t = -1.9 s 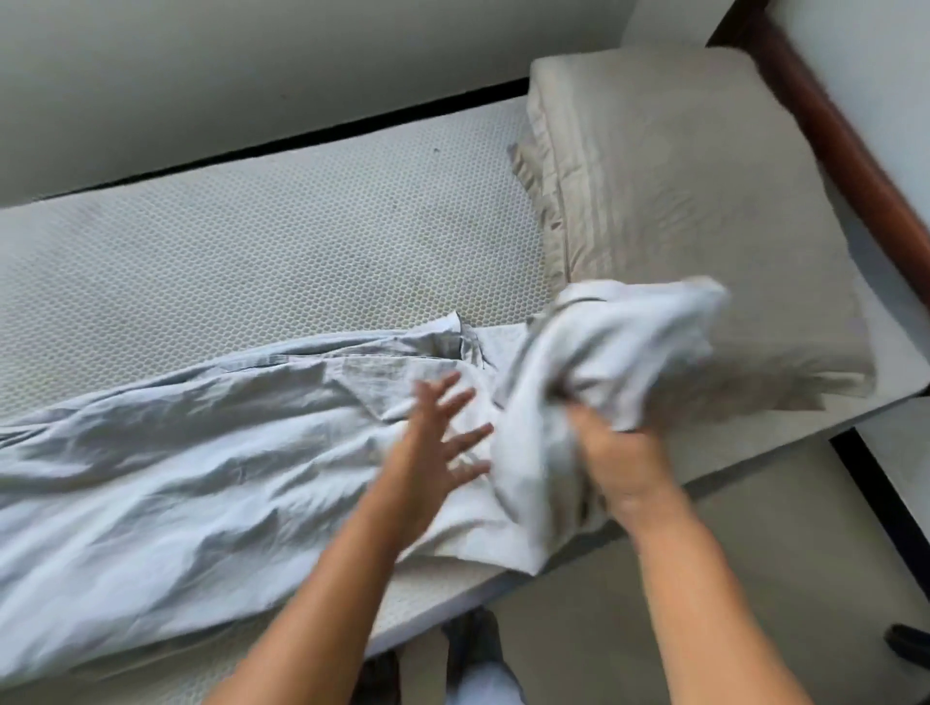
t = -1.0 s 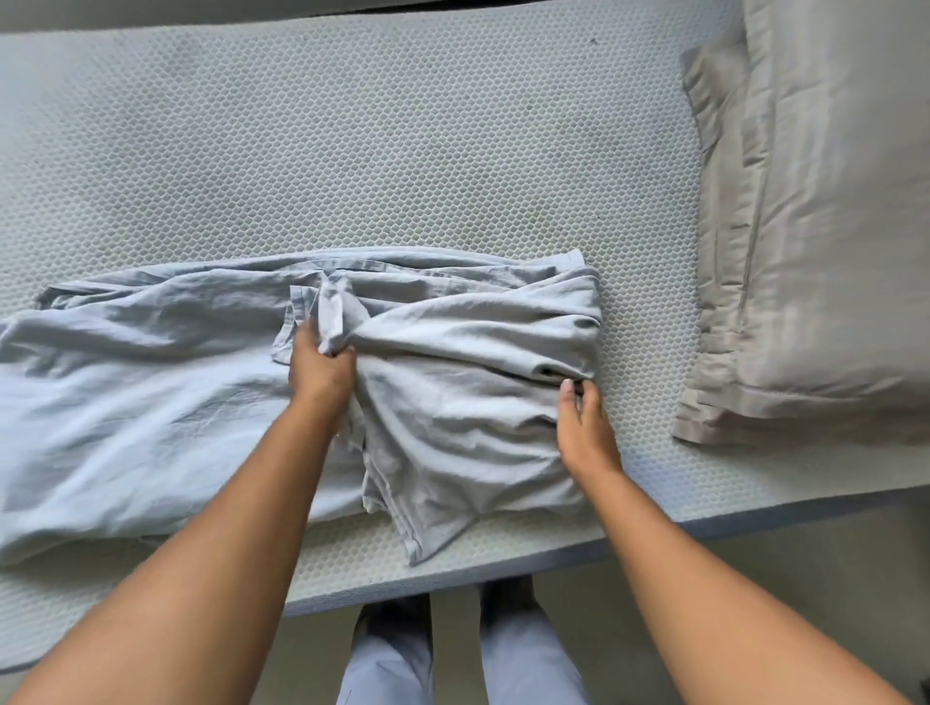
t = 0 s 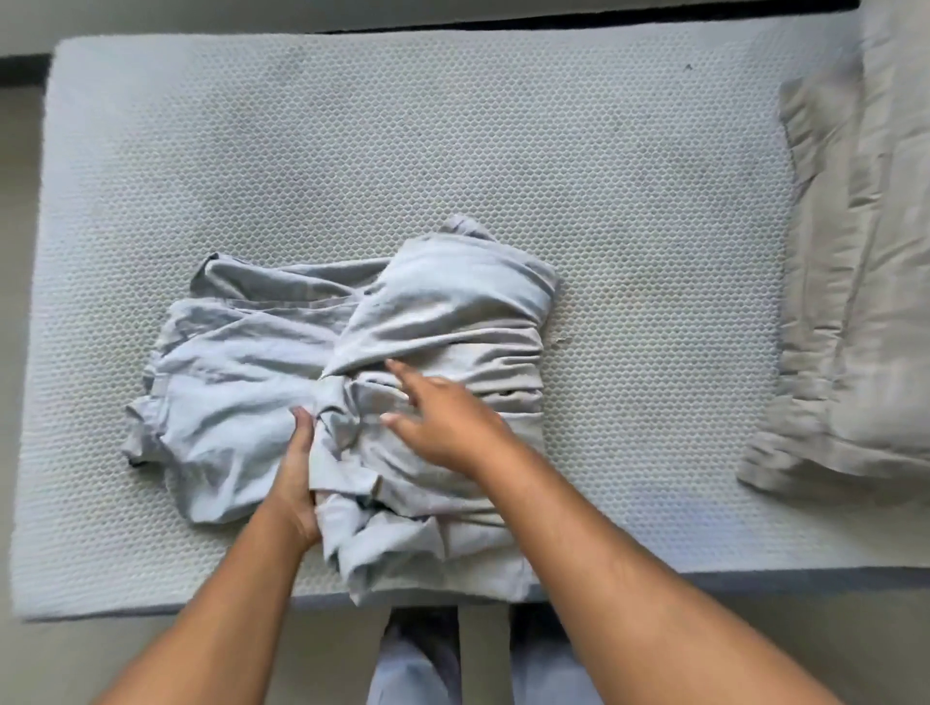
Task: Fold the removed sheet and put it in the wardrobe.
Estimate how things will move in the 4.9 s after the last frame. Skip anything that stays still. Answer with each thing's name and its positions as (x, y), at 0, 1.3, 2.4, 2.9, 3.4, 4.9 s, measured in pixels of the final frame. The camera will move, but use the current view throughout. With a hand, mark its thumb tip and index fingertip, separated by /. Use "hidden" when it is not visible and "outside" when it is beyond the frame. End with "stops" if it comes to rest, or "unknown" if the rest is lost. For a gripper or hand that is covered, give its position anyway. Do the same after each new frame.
light grey sheet: (371, 400) (354, 399) (399, 409) (387, 417) (389, 401) (323, 385)
left hand: (316, 407)/(377, 422) (379, 590)/(396, 566) (356, 586)/(316, 573) (259, 574)/(274, 589) (400, 597)/(364, 526) (199, 529)/(207, 520)
right hand: (380, 418)/(389, 359) (505, 404)/(519, 416) (579, 388)/(604, 402) (540, 414)/(550, 409) (556, 440)/(531, 395) (400, 398)/(417, 405)

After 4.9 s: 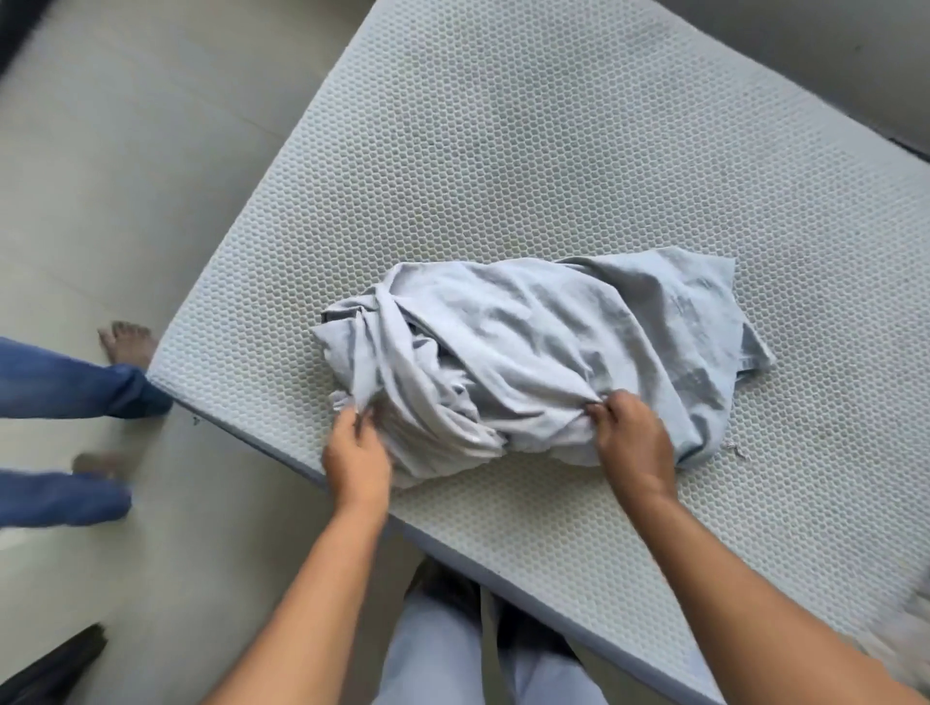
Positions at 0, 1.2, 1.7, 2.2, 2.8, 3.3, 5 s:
light grey sheet: (538, 356) (493, 350) (518, 377) (539, 399) (549, 407) (532, 400) hidden
left hand: (365, 413)/(370, 407) (285, 367)/(274, 351) unknown
right hand: (591, 408)/(605, 424) (615, 389)/(567, 359) unknown

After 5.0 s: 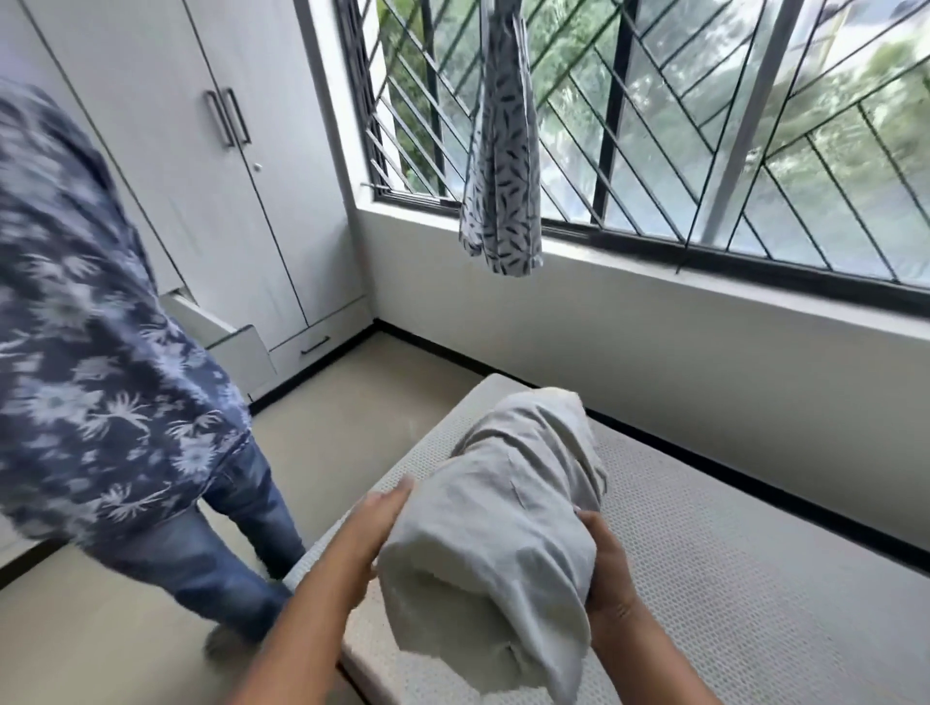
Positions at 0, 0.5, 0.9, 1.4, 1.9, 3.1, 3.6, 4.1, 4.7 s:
light grey sheet: (497, 535) (444, 519) (317, 543) (246, 505) (245, 393) (186, 297) (248, 282) (297, 241) (267, 195)
left hand: (416, 459)/(412, 488) (372, 505)/(417, 530) (227, 521)/(291, 538) (163, 502)/(221, 508) (172, 400)/(231, 418) (139, 289)/(165, 292) (210, 272)/(230, 277) (259, 231)/(278, 238) (233, 195)/(244, 194)
right hand: (554, 502)/(513, 515) (479, 528)/(441, 527) (364, 544)/(329, 542) (307, 482)/(289, 476) (276, 391)/(255, 397) (234, 286)/(226, 290) (292, 267)/(283, 276) (324, 231)/(324, 237) (281, 158)/(297, 182)

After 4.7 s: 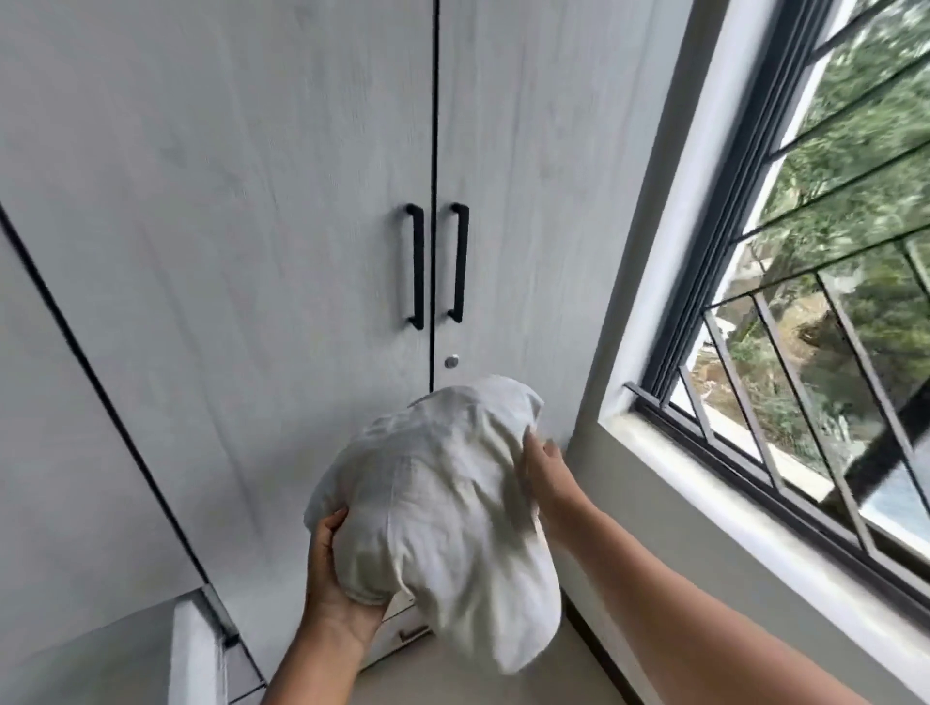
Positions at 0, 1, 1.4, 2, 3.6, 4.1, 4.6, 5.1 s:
light grey sheet: (448, 509) (453, 511) (524, 567) (567, 468) (425, 228) (341, 289) (362, 280) (382, 288)
pink floral sheet: hidden hidden (538, 275) (538, 275) (538, 275) (538, 275) (494, 227) (536, 258)
grey wardrobe door with black handle and lock: (530, 247) (565, 239) (609, 256) (652, 265) (690, 271) stops
left hand: (357, 507)/(391, 496) (355, 488)/(379, 483) (424, 545)/(449, 541) (508, 452)/(510, 434) (440, 231)/(407, 250) (385, 286)/(374, 302) (440, 296)/(421, 305) (491, 273)/(484, 286)
right hand: (525, 415)/(530, 439) (479, 302)/(497, 304) (616, 346)/(646, 343) (781, 359)/(815, 322) (458, 222)/(445, 223) (378, 266)/(383, 276) (442, 288)/(455, 277) (496, 307)/(494, 309)

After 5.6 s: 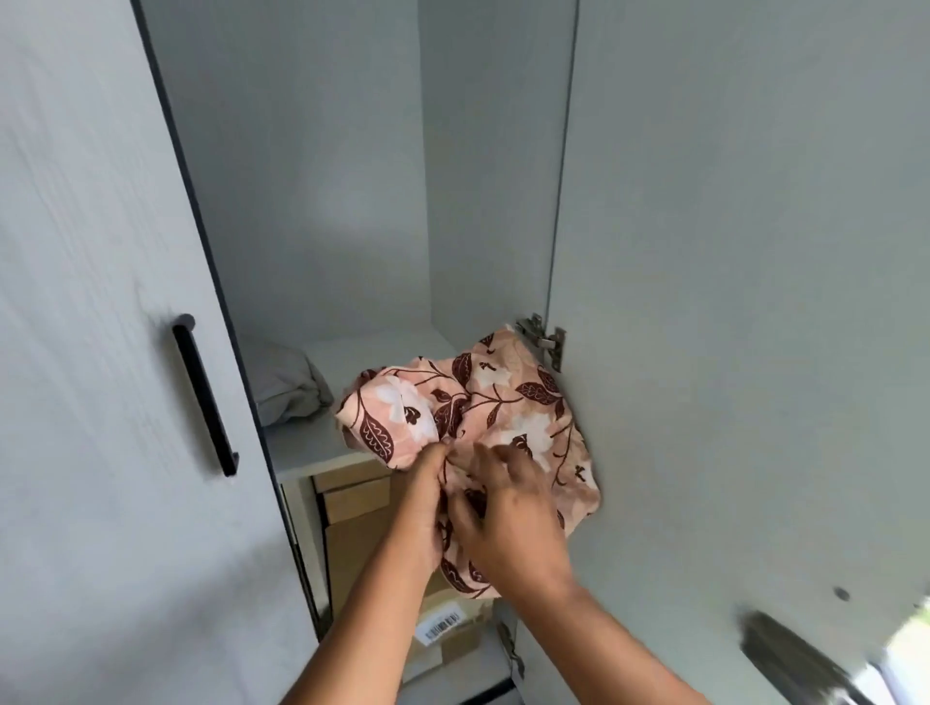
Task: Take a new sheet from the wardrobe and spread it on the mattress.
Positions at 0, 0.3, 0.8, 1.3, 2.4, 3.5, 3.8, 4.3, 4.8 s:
pink floral sheet: (480, 436) (533, 604) outside outside outside outside hidden hidden hidden
grey wardrobe door with black handle and lock: (734, 349) (734, 349) (647, 360) (520, 366) (428, 340) (395, 625) (395, 625) hidden hidden
left hand: (454, 444)/(478, 451) (508, 557)/(499, 539) outside/(507, 703) outside (138, 543)/(137, 533) outside unknown
right hand: (459, 487)/(473, 446) (662, 550)/(783, 491) (903, 564)/outside (503, 627)/(548, 541) (278, 440)/(309, 377) outside outside unknown

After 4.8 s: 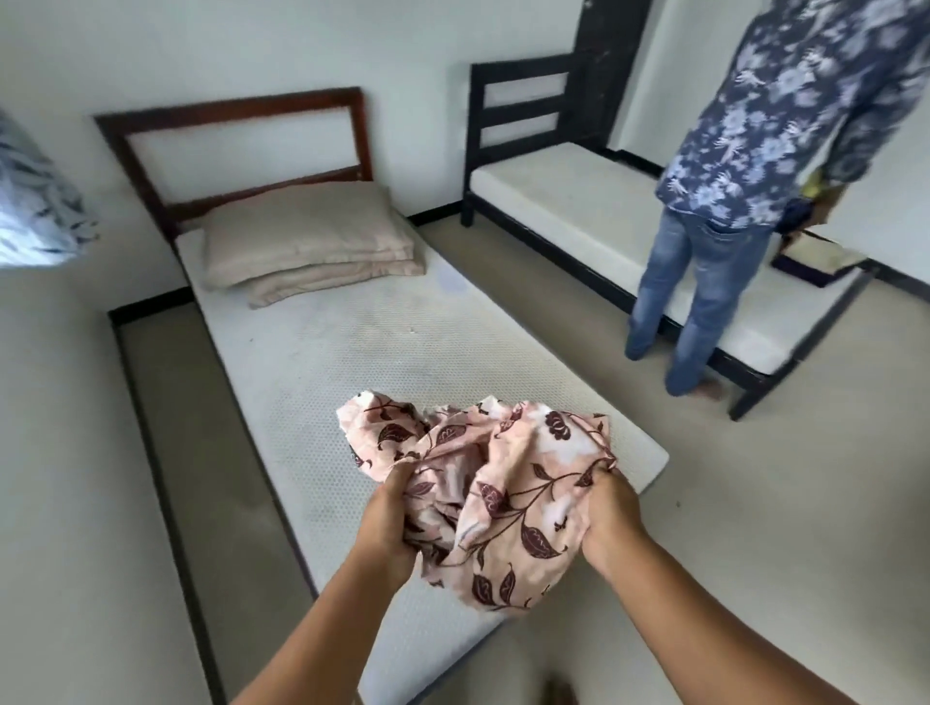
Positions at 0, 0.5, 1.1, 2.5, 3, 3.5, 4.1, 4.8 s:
pink floral sheet: (491, 491) (490, 414) (455, 358) (344, 445) (350, 353) (340, 245) (353, 325) (334, 298)
left hand: (421, 465)/(439, 472) (406, 400)/(399, 400) (348, 331)/(352, 352) (323, 348)/(325, 344) (346, 258)/(363, 256) (340, 185)/(346, 179) (297, 273)/(317, 271) (288, 206)/(307, 200)
right hand: (592, 474)/(566, 465) (569, 370)/(553, 368) (522, 333)/(504, 335) (399, 354)/(400, 355) (420, 336)/(406, 340) (402, 226)/(414, 215) (425, 366)/(428, 379) (433, 367)/(429, 361)

